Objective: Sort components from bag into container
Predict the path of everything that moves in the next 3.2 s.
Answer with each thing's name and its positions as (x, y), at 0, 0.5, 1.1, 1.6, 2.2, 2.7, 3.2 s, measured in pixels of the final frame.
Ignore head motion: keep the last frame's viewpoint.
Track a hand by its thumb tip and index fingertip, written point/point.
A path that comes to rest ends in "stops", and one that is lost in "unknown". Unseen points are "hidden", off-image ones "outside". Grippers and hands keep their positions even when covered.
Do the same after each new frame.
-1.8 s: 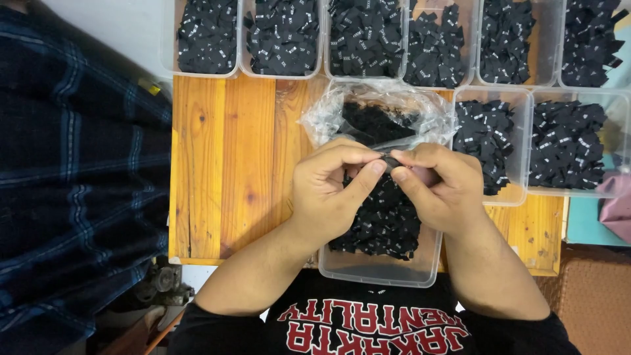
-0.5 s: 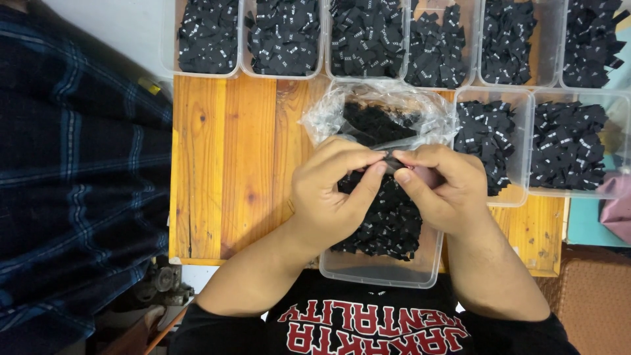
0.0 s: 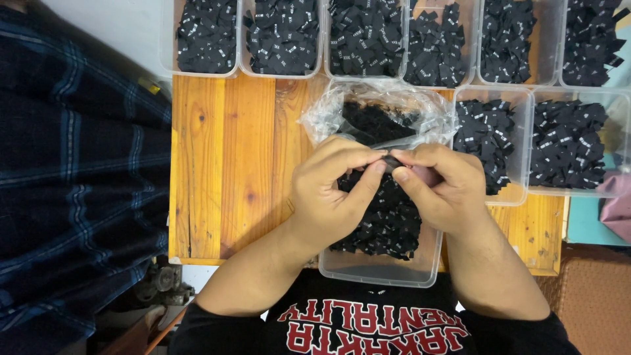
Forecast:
pink thread snips with black blades: (413, 171) (410, 167) (405, 160) (436, 152) (432, 165) (432, 165) (454, 147)
small black fabric label: (385, 158) (382, 156) (375, 148) (375, 150) (395, 167) (395, 163) (410, 150)
left hand: (382, 159)/(388, 155) (381, 157)/(384, 152) (377, 148)/(381, 145) (377, 149)/(381, 137) (397, 171)/(388, 131) (395, 168)/(390, 134) (384, 161)/(378, 184)
right hand: (397, 166)/(398, 158) (393, 163)/(392, 156) (390, 154)/(389, 153) (415, 150)/(412, 130) (399, 163)/(400, 156) (399, 163)/(401, 154) (421, 144)/(422, 144)

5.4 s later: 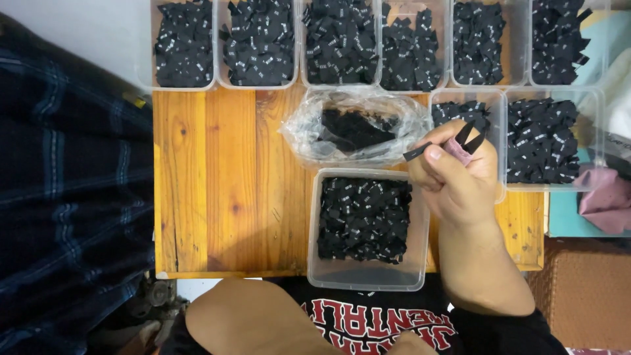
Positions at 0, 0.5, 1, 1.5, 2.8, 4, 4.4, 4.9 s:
pink thread snips with black blades: (461, 146) (470, 141) (473, 144) (545, 153) (483, 184) (355, 186) (396, 174) (420, 154)
small black fabric label: (417, 152) (421, 145) (425, 141) (507, 132) (441, 170) hidden (356, 172) (353, 153)
left hand: (475, 342)/(456, 334) (316, 230)/(325, 254) (359, 159)/(354, 157) (347, 167)/(354, 156) (294, 89)/(296, 78) (313, 125)/(315, 114) (350, 160)/(357, 141) (360, 162)/(355, 143)
right hand: (428, 148)/(421, 145) (436, 142)/(433, 144) (439, 138)/(435, 136) (512, 137)/(507, 136) (460, 179)/(446, 161) (352, 192)/(346, 187) (364, 178)/(361, 172) (382, 151)/(377, 135)

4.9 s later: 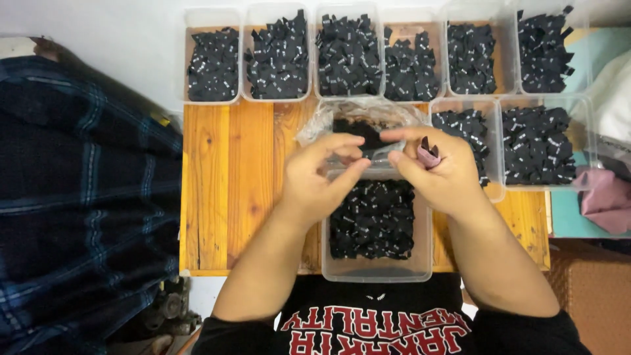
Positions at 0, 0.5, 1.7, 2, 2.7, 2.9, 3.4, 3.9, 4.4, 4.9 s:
pink thread snips with black blades: (428, 154) (425, 162) (430, 165) (427, 168) (423, 168) (410, 169) (385, 173) stops
small black fabric label: (364, 153) (376, 162) (380, 162) (380, 164) (376, 162) (365, 157) (355, 158) (358, 160) stops
left hand: (371, 161)/(366, 143) (378, 167)/(376, 154) (375, 163)/(374, 152) (375, 165)/(376, 154) (373, 162)/(375, 149) (362, 158)/(367, 148) (357, 157)/(364, 148) (361, 161)/(364, 154) stops
right hand: (391, 152)/(386, 137) (384, 170)/(383, 155) (390, 168)/(387, 158) (383, 170)/(384, 157) (383, 161)/(383, 154) (394, 171)/(397, 130) (376, 180)/(376, 163) (376, 173)/(376, 162) stops

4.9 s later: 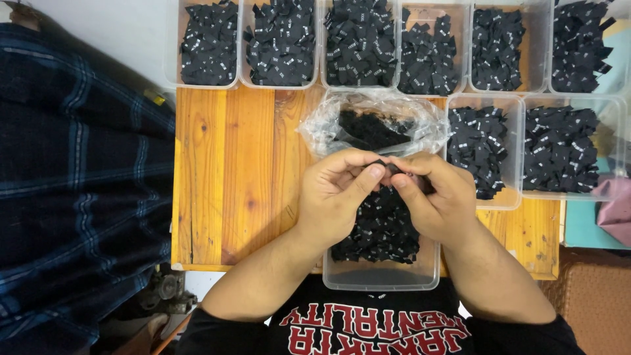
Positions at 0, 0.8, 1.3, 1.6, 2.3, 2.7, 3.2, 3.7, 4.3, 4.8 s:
pink thread snips with black blades: (403, 174) (428, 184) (434, 179) (434, 178) (440, 174) (445, 174) (437, 180) (441, 182) (405, 179) (401, 181)
small black fabric label: (379, 163) (386, 174) (391, 177) (391, 177) (396, 178) (396, 176) (392, 175) (396, 178) (369, 170) (372, 173)
left hand: (382, 166)/(385, 156) (394, 180)/(389, 144) (392, 180)/(389, 146) (390, 177)/(389, 145) (394, 180)/(390, 147) (395, 179)/(391, 148) (391, 178)/(383, 145) (401, 181)/(401, 168) (372, 169)/(376, 169) (374, 173)/(378, 173)
right hand: (395, 173)/(394, 163) (396, 177)/(396, 179) (395, 176)/(396, 171) (392, 177)/(396, 173) (401, 173)/(400, 168) (405, 170)/(404, 165) (398, 178)/(398, 166) (401, 177)/(402, 174) (398, 188)/(402, 170) (390, 183)/(393, 174)

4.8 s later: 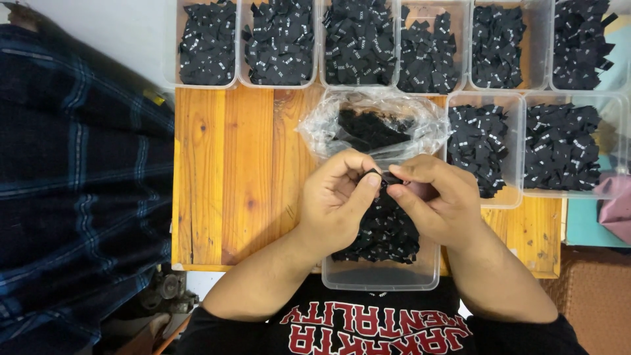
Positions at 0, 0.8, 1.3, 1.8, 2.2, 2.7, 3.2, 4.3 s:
pink thread snips with black blades: (402, 180) (402, 182) (402, 182) (411, 179) (435, 179) (457, 169) (516, 139) (442, 193)
small black fabric label: (373, 173) (374, 173) (374, 174) (378, 171) (393, 172) hidden hidden hidden
left hand: (375, 173)/(378, 172) (377, 173)/(379, 172) (378, 174)/(380, 173) (378, 172)/(382, 168) (398, 178)/(398, 157) (407, 182)/(399, 156) (362, 221)/(383, 222) (395, 207)/(397, 194)
right hand: (391, 183)/(394, 173) (390, 182)/(392, 172) (390, 180)/(393, 172) (403, 182)/(403, 169) (397, 177)/(396, 169) (424, 166)/(427, 163) (496, 140)/(492, 145) (411, 202)/(408, 193)

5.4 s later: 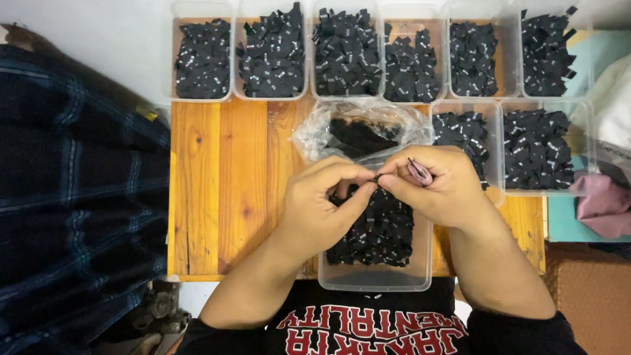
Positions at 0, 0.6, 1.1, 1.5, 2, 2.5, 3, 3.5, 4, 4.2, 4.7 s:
pink thread snips with black blades: (419, 173) (415, 164) (415, 168) (420, 165) (407, 167) (389, 170) (388, 171) stops
small black fabric label: (377, 178) (374, 169) (376, 174) (376, 169) (357, 158) (360, 162) (362, 164) stops
left hand: (374, 182)/(376, 175) (375, 175)/(373, 166) (380, 176)/(377, 169) (376, 170)/(377, 164) (356, 159)/(362, 159) (357, 160)/(364, 158) (359, 163)/(364, 159) (363, 165)/(364, 159) (361, 167)/(365, 159) stops
right hand: (381, 179)/(382, 174) (380, 168)/(379, 163) (378, 173)/(379, 168) (380, 168)/(381, 166) (387, 169)/(382, 146) (373, 175)/(373, 161) (373, 176)/(373, 164) (373, 174)/(373, 165) (375, 173)/(373, 163) (375, 174)/(373, 163) (373, 178)/(373, 168)

